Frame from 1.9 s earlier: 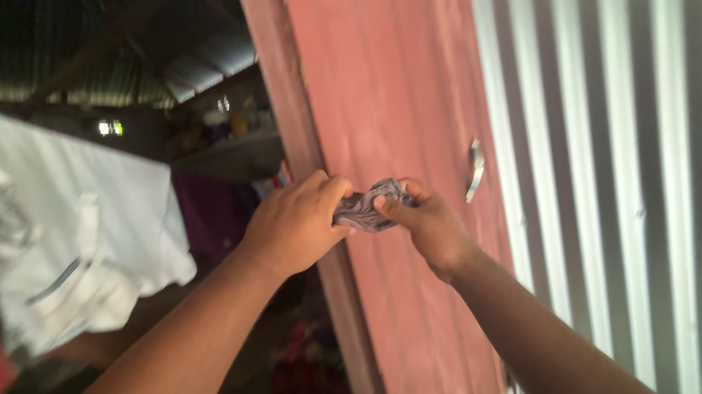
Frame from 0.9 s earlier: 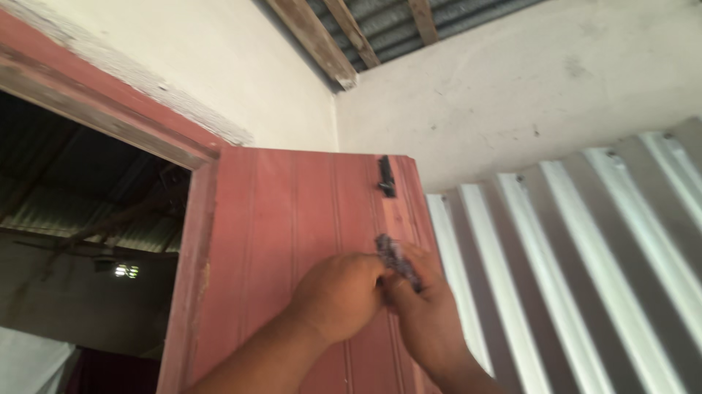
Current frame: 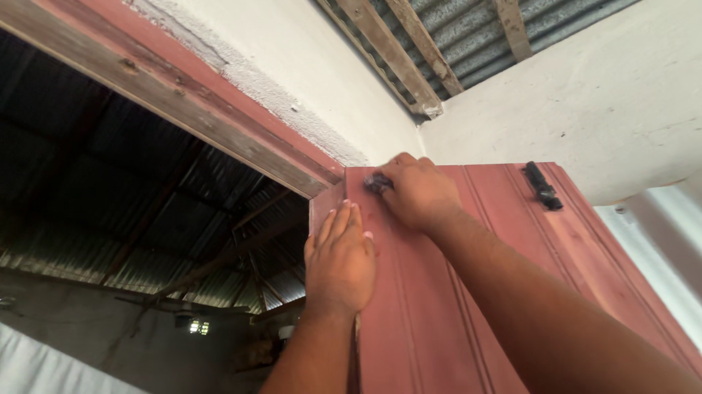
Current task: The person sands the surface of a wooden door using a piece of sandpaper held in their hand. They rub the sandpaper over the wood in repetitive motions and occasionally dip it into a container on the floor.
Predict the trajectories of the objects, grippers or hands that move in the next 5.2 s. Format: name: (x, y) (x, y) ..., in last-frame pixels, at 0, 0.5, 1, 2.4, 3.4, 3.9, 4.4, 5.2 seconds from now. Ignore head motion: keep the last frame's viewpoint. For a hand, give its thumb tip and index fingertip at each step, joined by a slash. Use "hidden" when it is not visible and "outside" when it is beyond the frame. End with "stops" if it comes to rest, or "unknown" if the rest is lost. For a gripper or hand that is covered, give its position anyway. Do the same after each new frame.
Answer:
crumpled gray-purple rag: (378, 183) (383, 180) (373, 183) (357, 172) (390, 175) (388, 198) (378, 200) (377, 220)
left hand: (366, 236)/(352, 205) (366, 232)/(348, 204) (362, 236)/(345, 209) (362, 236)/(346, 209) (361, 235)/(346, 210) (356, 233)/(344, 208) (354, 233)/(345, 210) (357, 235)/(349, 226)
right hand: (387, 191)/(378, 178) (384, 182)/(385, 190) (370, 187)/(377, 188) (368, 173)/(353, 172) (404, 190)/(389, 174) (402, 199)/(382, 196) (388, 203)/(370, 196) (387, 222)/(370, 226)

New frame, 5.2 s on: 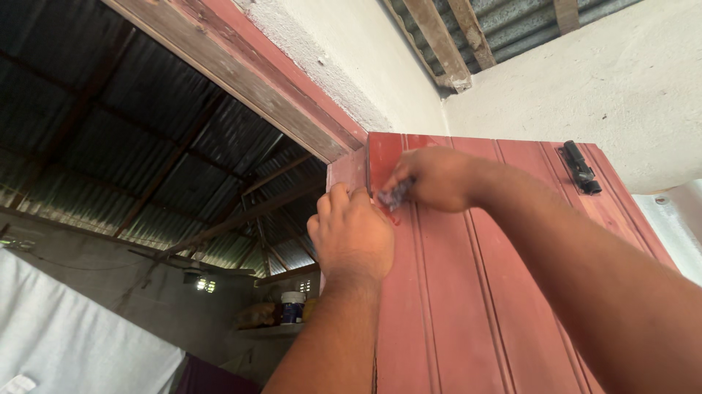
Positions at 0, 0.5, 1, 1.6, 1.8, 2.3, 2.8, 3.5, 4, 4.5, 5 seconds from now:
crumpled gray-purple rag: (395, 194) (396, 210) (437, 204) (451, 162) (444, 168) (441, 157) (435, 146) (428, 154) (434, 156) (466, 177) (474, 179)
left hand: (373, 207)/(365, 198) (372, 210)/(363, 197) (396, 213)/(392, 183) (424, 208)/(420, 215) (431, 197)/(417, 191) (432, 207)/(409, 173) (435, 209)/(411, 175) (433, 211)/(410, 176) stops
right hand: (405, 196)/(387, 199) (417, 205)/(382, 205) (449, 200)/(419, 204) (468, 163)/(447, 156) (464, 174)/(438, 163) (461, 161)/(437, 153) (450, 147)/(429, 143) (437, 152)/(420, 157) (439, 154)/(426, 162) (481, 175)/(458, 181) (476, 179)/(466, 190)

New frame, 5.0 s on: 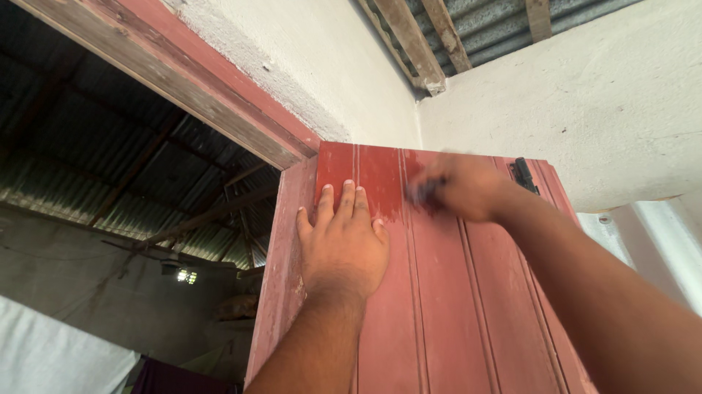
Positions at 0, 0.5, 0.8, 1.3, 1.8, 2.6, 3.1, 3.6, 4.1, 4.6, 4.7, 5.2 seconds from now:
crumpled gray-purple rag: (426, 190) (424, 165) (413, 171) (408, 157) (438, 178) (435, 188) (434, 176) (431, 190) (442, 183) (458, 175) (458, 182) (457, 169)
left hand: (374, 222)/(355, 185) (374, 222)/(355, 184) (373, 221)/(354, 183) (374, 221)/(355, 182) (373, 222)/(354, 185) (367, 221)/(349, 183) (366, 217)/(347, 181) (364, 216)/(345, 180) (383, 224)/(397, 199) (435, 233)/(426, 197) (436, 233)/(425, 194) (434, 232)/(418, 197)
right hand: (427, 191)/(418, 201) (440, 169)/(419, 169) (426, 177)/(407, 166) (418, 170)/(410, 155) (446, 176)/(430, 171) (452, 197)/(431, 179) (449, 186)/(431, 167) (451, 204)/(423, 177) (455, 190)/(435, 177) (473, 176)/(455, 165) (474, 197)/(452, 177) (467, 171)/(448, 163)

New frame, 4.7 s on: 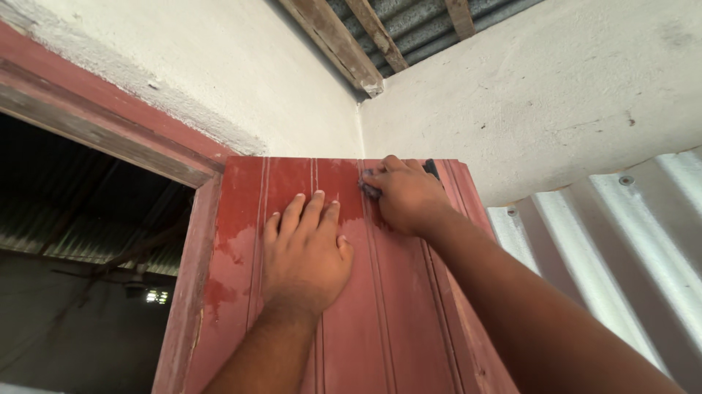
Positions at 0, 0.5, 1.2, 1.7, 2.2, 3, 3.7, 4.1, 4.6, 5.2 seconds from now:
crumpled gray-purple rag: (370, 184) (368, 172) (356, 166) (331, 179) (326, 197) (375, 165) (396, 179) (403, 175) (398, 184) (403, 195)
left hand: (341, 238)/(331, 200) (339, 237)/(325, 203) (338, 236)/(327, 203) (335, 237)/(324, 230) (339, 235)/(332, 216) (372, 226)/(358, 208) (383, 233)/(370, 213) stops
right hand: (385, 198)/(365, 179) (375, 173)/(361, 166) (353, 161)/(375, 154) (336, 174)/(322, 178) (333, 190)/(316, 202) (382, 165)/(368, 161) (416, 190)/(390, 179) (413, 179)/(410, 174) (399, 181)/(390, 182) (416, 187)/(398, 198)

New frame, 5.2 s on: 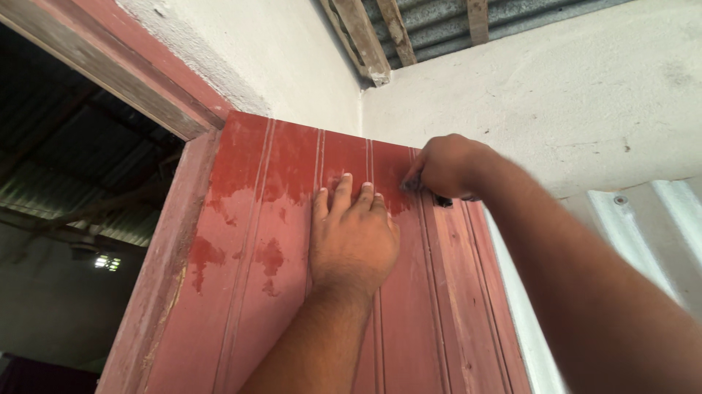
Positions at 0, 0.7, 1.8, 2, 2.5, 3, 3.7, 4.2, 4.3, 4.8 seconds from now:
crumpled gray-purple rag: (412, 184) (408, 152) (453, 183) (434, 178) (455, 154) (459, 174) (452, 162) (455, 160) (445, 161) (432, 140)
left hand: (387, 218)/(374, 194) (406, 225)/(397, 196) (410, 234)/(401, 198) (408, 233)/(399, 199) (406, 232)/(398, 197) (415, 217)/(401, 204) (426, 212)/(424, 170) (424, 215)/(424, 171) (427, 216)/(424, 172) (430, 218)/(424, 174)
right hand: (428, 176)/(407, 186) (424, 149)/(405, 155) (433, 168)/(437, 173) (427, 160)/(413, 165) (462, 148)/(443, 148) (476, 172)/(453, 162) (465, 156)/(450, 151) (464, 153)/(450, 149) (455, 163)/(440, 152) (431, 136)/(423, 139)

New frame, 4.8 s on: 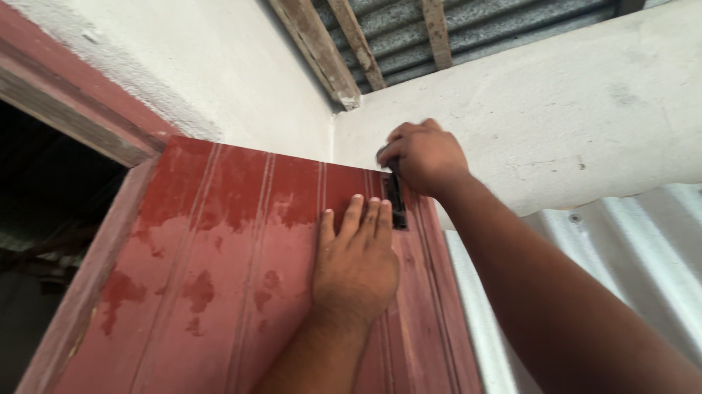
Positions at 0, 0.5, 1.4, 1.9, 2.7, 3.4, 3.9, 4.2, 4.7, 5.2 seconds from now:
crumpled gray-purple rag: (392, 163) (390, 173) (423, 194) (413, 197) (439, 202) (416, 203) (410, 201) (413, 221) (410, 211) (419, 218)
right hand: (390, 158)/(382, 161) (392, 165)/(386, 175) (436, 190)/(418, 187) (433, 196)/(410, 191) (454, 194)/(438, 204) (432, 198)/(409, 189) (424, 205)/(407, 190) (429, 214)/(405, 207) (414, 203)/(402, 189) (433, 213)/(418, 207)

